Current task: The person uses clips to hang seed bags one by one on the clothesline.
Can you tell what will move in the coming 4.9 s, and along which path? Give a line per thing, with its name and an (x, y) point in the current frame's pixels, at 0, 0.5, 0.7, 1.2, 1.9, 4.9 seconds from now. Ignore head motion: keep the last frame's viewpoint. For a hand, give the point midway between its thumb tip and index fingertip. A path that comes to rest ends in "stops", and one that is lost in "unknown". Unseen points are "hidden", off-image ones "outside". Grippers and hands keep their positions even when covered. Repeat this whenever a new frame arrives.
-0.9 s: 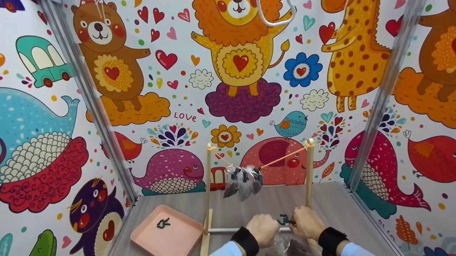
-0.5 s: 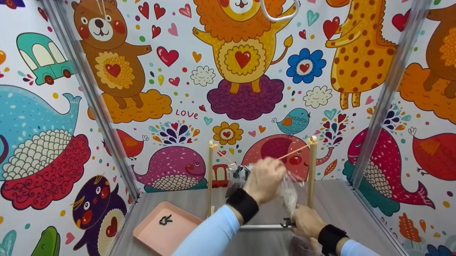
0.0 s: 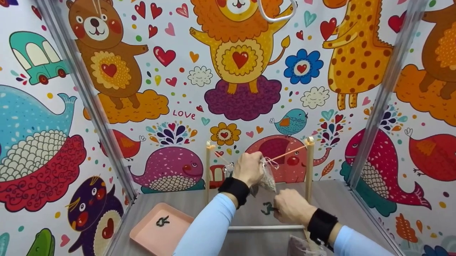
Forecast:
dark green clip: (269, 208) (273, 165) (267, 168) (265, 170) (267, 174) (267, 174)
dark green clip: (162, 221) (162, 221) (162, 221) (162, 221) (162, 221) (192, 227)
left hand: (261, 166) (259, 167) (260, 169) (259, 170) (224, 177) (197, 235)
right hand: (279, 215) (283, 172) (277, 168) (273, 175) (278, 190) unknown

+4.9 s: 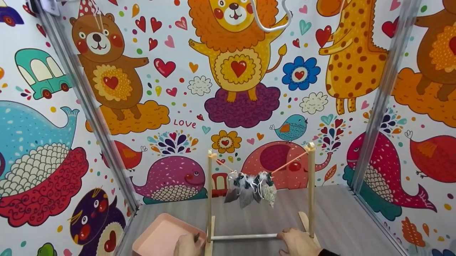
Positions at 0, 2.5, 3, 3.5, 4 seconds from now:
dark green clip: (196, 238) (282, 234) (280, 234) (276, 235) (240, 201)

